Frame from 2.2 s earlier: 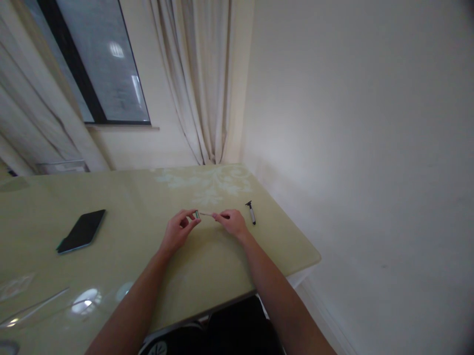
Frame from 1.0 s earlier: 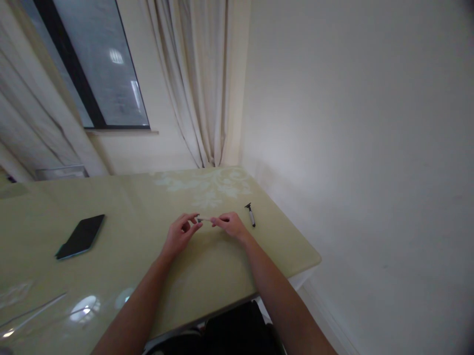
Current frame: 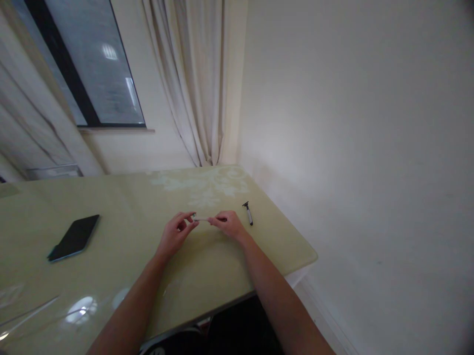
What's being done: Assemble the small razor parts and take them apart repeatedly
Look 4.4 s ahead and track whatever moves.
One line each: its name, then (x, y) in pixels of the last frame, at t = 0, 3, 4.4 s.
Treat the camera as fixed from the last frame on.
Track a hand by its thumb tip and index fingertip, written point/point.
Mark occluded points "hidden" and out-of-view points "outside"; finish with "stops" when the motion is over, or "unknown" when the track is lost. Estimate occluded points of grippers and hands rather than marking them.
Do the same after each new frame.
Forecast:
white toothbrush with dark bristles: (208, 220) hidden (221, 206)

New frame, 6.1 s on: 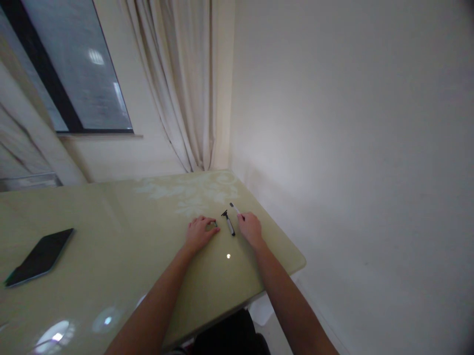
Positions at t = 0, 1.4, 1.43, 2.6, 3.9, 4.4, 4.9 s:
left hand: (217, 227)/(215, 221) (218, 227)/(215, 221) (218, 227)/(215, 221) (218, 228)/(216, 222) (183, 225)/(171, 237) (215, 235)/(214, 223) (211, 231)/(210, 228)
right hand: (239, 215)/(239, 221) (245, 219)/(243, 220) (245, 219)/(243, 220) (244, 218)/(244, 219) (228, 219)/(232, 228) (234, 212)/(236, 220) (231, 217)/(234, 222)

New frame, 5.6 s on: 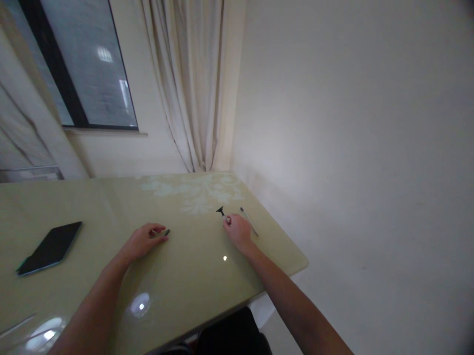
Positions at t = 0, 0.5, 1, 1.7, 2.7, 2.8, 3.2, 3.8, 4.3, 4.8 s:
green razor blade cartridge: (167, 233) (167, 232) (148, 232) (151, 232) (149, 236) (149, 236) (149, 236) (149, 236) (149, 236) (157, 234)
black and silver razor handle: (224, 217) (186, 222) (173, 227) (174, 230) (172, 228) (171, 228) (171, 228) (172, 232) stops
white toothbrush with dark bristles: (250, 222) (250, 222) (250, 222) (250, 222) (189, 222) (185, 224) (188, 225) (190, 228) (192, 232) (192, 232)
left hand: (167, 235)/(165, 229) (171, 232)/(173, 227) (153, 230)/(152, 229) (159, 228)/(158, 229) (176, 232)/(170, 239) (176, 232)/(170, 239) (176, 231)/(170, 239) (163, 225)/(159, 234) (145, 226)/(143, 237) (161, 232)/(153, 241)
right hand: (224, 220)/(226, 222) (188, 227)/(189, 231) (174, 230)/(176, 232) (204, 222)/(207, 218) (194, 228)/(191, 223) (189, 230)/(187, 224) (190, 232)/(187, 228) (189, 233)/(188, 228) (200, 217)/(202, 221) (205, 219)/(212, 227)

